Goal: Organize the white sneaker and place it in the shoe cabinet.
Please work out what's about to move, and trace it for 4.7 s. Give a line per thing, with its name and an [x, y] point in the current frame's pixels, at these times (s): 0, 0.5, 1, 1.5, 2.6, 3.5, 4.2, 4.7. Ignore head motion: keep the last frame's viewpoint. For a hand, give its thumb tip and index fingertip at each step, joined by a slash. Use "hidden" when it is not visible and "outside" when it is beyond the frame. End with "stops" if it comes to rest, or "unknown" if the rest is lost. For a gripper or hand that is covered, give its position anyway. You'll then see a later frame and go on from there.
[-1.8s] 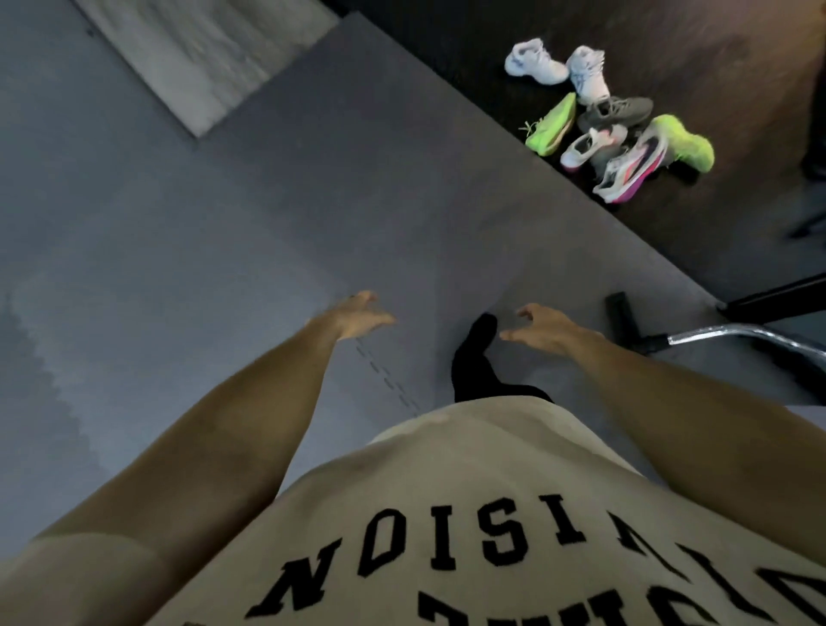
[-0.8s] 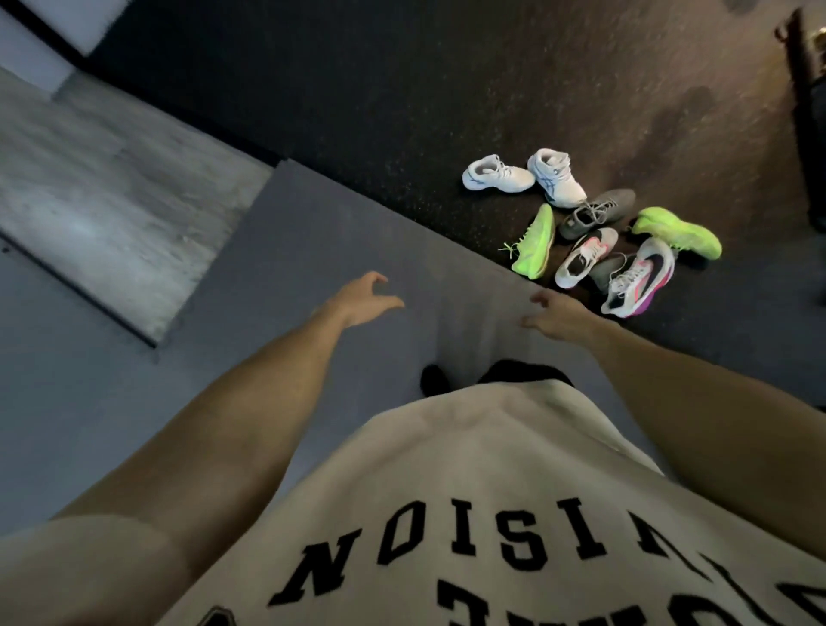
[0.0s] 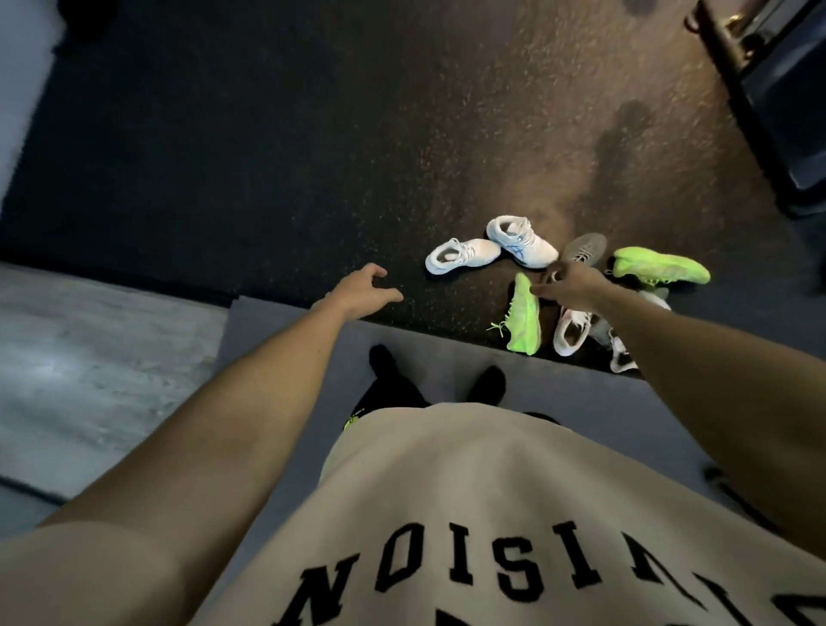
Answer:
white sneaker with blue stripes: [462, 256] [462, 256] [462, 256] [463, 255] [444, 216] [412, 212] [378, 218] [400, 249]
white sneaker with blue stripes: [521, 241] [521, 241] [521, 241] [521, 241] [524, 236] [475, 209] [411, 214] [411, 218]
left hand: [402, 294]/[385, 275] [405, 201]/[401, 183] [433, 245]/[435, 226] [431, 269]/[445, 259] [438, 240]/[433, 235] [419, 233]/[414, 230] [389, 237]/[382, 227] [431, 231]/[428, 213]
right hand: [527, 287]/[547, 273] [514, 204]/[541, 204] [510, 248]/[529, 250] [493, 280]/[507, 279] [497, 220]/[507, 219] [455, 229]/[456, 225] [409, 238]/[402, 230] [452, 227]/[457, 211]

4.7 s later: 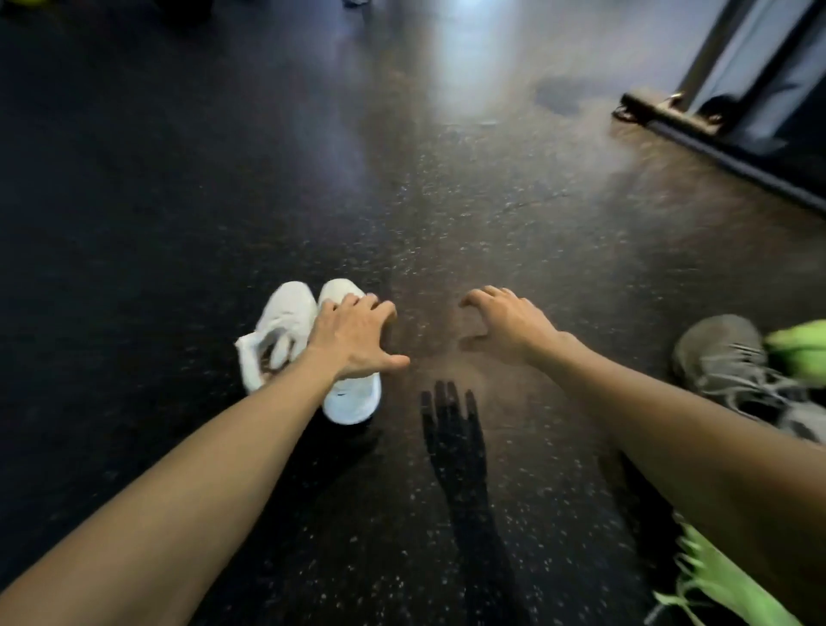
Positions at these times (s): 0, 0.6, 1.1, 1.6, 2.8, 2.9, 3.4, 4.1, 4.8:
neon green sneaker: [729, 581] [729, 581] [729, 581] [724, 541] [689, 513] [650, 490] [607, 375] [592, 391] [590, 391]
neon green sneaker: [800, 351] [800, 351] [800, 351] [800, 351] [800, 351] [800, 351] [800, 351] outside outside
left hand: [416, 358]/[396, 319] [654, 458]/[629, 406] [701, 604]/[651, 547] [736, 596]/[677, 554] [725, 462]/[738, 448] [701, 433]/[708, 421] [638, 357]/[654, 344] [661, 341]/[641, 344] [669, 343]/[645, 339]
right hand: [466, 339]/[466, 300] outside outside outside outside outside outside [804, 369]/[825, 389] [805, 348]/outside

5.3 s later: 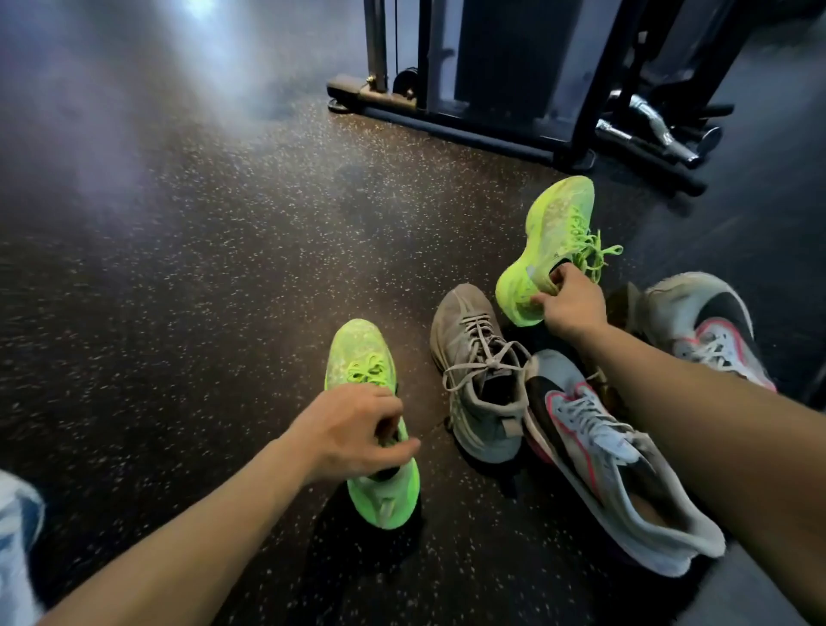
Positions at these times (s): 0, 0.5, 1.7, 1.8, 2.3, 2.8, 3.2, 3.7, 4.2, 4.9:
neon green sneaker: [372, 423] [345, 404] [118, 505] [115, 508] [96, 509] stops
neon green sneaker: [550, 249] [489, 243] [182, 479] [182, 483] [182, 471] stops
gray knit sneaker: [479, 372] [479, 372] [479, 372] [479, 372] [479, 372] [479, 372] [479, 372] [480, 369] [478, 368] [435, 364]
gray knit sneaker: [618, 335] [618, 335] [618, 335] [618, 335] [618, 335] [618, 335] [618, 335] [618, 335] [635, 367] [611, 337]
left hand: [423, 445]/[383, 434] [357, 490]/[338, 480] outside outside [145, 562]/[117, 487] [423, 465]/[398, 392] [525, 452]/[508, 390] [518, 433]/[502, 411] [514, 430]/[503, 411] [468, 419]/[462, 410]
right hand: [531, 293]/[549, 279] [482, 294]/[497, 275] [106, 590]/[116, 565] [96, 611]/[114, 574] [174, 511]/[201, 435] [491, 415]/[520, 364] [672, 435]/[690, 417] [702, 460]/[706, 440] [657, 435]/[677, 431] [628, 386]/[654, 358]

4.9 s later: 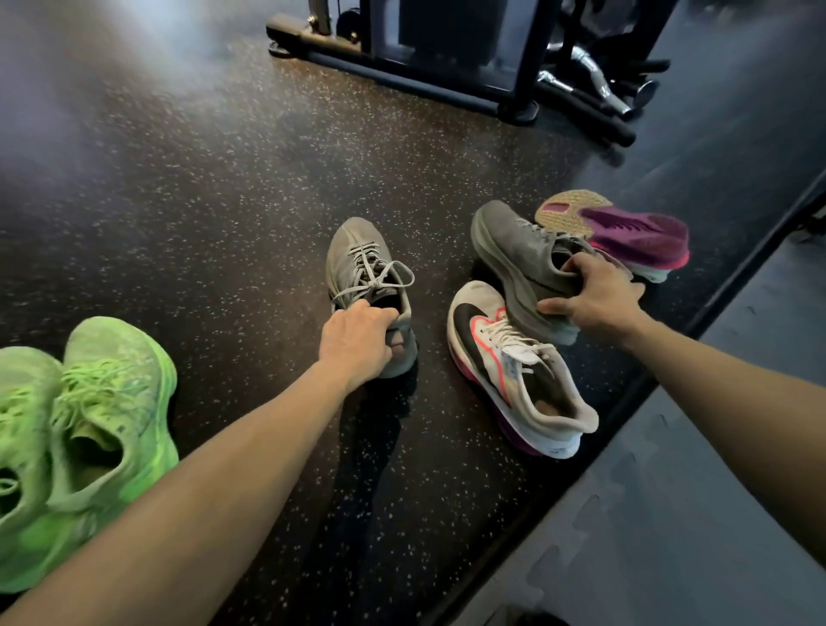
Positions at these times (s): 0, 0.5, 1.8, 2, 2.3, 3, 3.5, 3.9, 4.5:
gray knit sneaker: [370, 296] [296, 301] [218, 386] [212, 371] stops
gray knit sneaker: [532, 267] [428, 265] [305, 363] [298, 352] stops
white and pink running shoe: [519, 370] [519, 370] [519, 370] [519, 370] [519, 370] [539, 371] [520, 361] [515, 366] [473, 324]
white and pink running shoe: [616, 235] [616, 235] [616, 235] [616, 235] [616, 235] [616, 235] [601, 257] [602, 258] [599, 266]
left hand: [395, 337]/[390, 330] [321, 356]/[314, 346] [278, 417]/[253, 390] [325, 391]/[302, 360] [423, 346]/[395, 309] [601, 363]/[554, 335] [620, 443]/[556, 416] [587, 434]/[553, 417] [531, 401]/[505, 385]
right hand: [535, 300]/[558, 275] [421, 307]/[440, 283] [287, 405]/[296, 370] [346, 340]/[355, 319] [460, 274]/[468, 248] [645, 223]/[654, 205] [636, 260]/[641, 254] [629, 268]/[646, 259] [619, 275]/[644, 265]

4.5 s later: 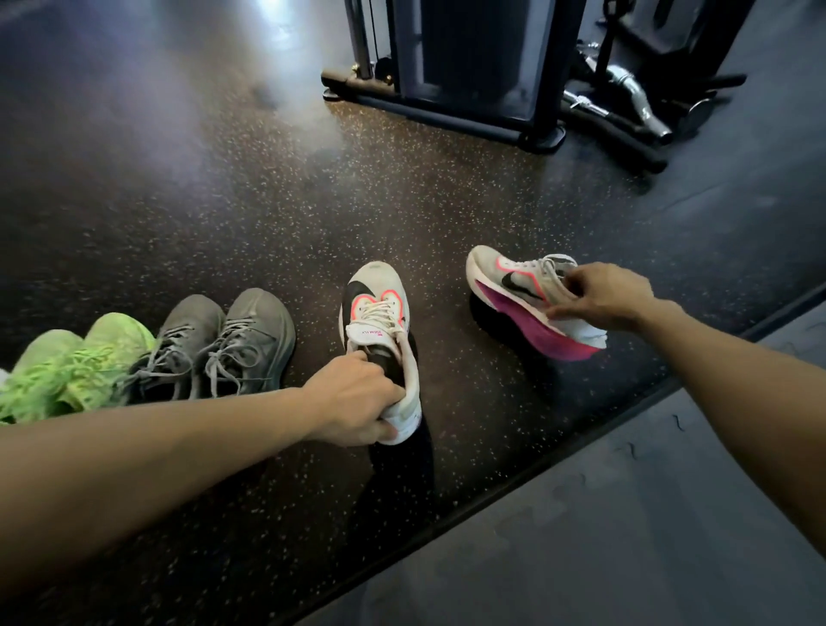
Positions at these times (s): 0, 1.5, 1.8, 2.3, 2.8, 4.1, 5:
white and pink running shoe: [379, 348] [279, 366] [239, 329] hidden hidden hidden hidden
white and pink running shoe: [533, 302] [369, 356] [354, 335] hidden hidden hidden hidden
left hand: [400, 429]/[378, 409] [300, 430]/[293, 417] [242, 429]/[227, 402] unknown
right hand: [543, 313]/[574, 304] [348, 423]/[355, 412] [316, 419]/[328, 396] unknown

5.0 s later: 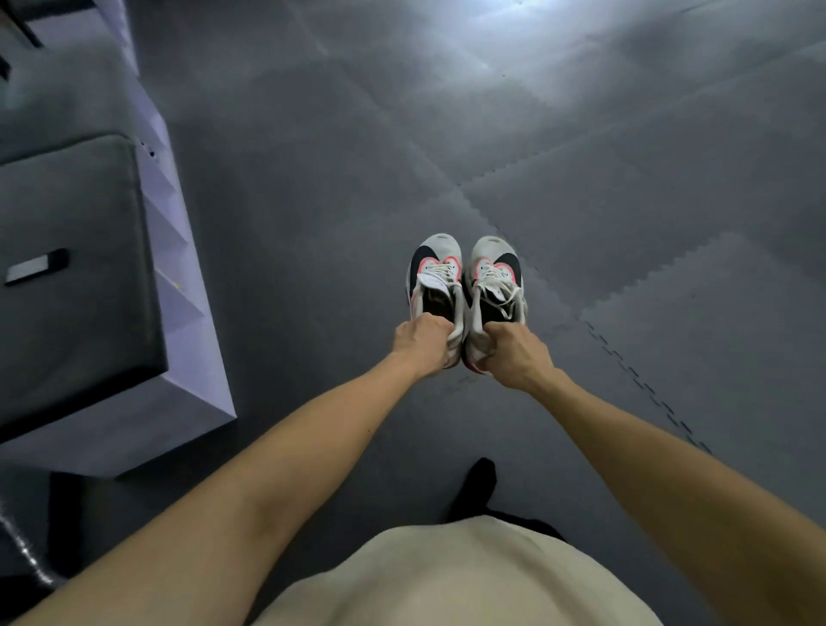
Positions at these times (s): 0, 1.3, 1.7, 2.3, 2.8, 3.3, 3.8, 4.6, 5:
white and pink running shoe: [436, 297] [298, 60] [236, 93] [200, 172] [237, 271] [223, 316] [174, 359] [162, 392] [173, 380]
white and pink running shoe: [496, 299] [325, 51] [247, 82] [197, 164] [229, 261] [215, 308] [169, 348] [158, 379] [165, 372]
left hand: [452, 347]/[446, 342] [325, 105]/[321, 105] [276, 129]/[270, 134] [241, 192]/[239, 198] [262, 278]/[260, 283] [244, 322]/[242, 324] [194, 359]/[189, 364] [189, 393]/[169, 397] [209, 381]/[173, 392]
right hand: [481, 353]/[493, 352] [345, 91]/[345, 84] [279, 113]/[279, 104] [242, 179]/[240, 177] [258, 269]/[257, 264] [242, 312]/[237, 312] [197, 350]/[184, 355] [193, 379]/[177, 384] [207, 364]/[175, 372]

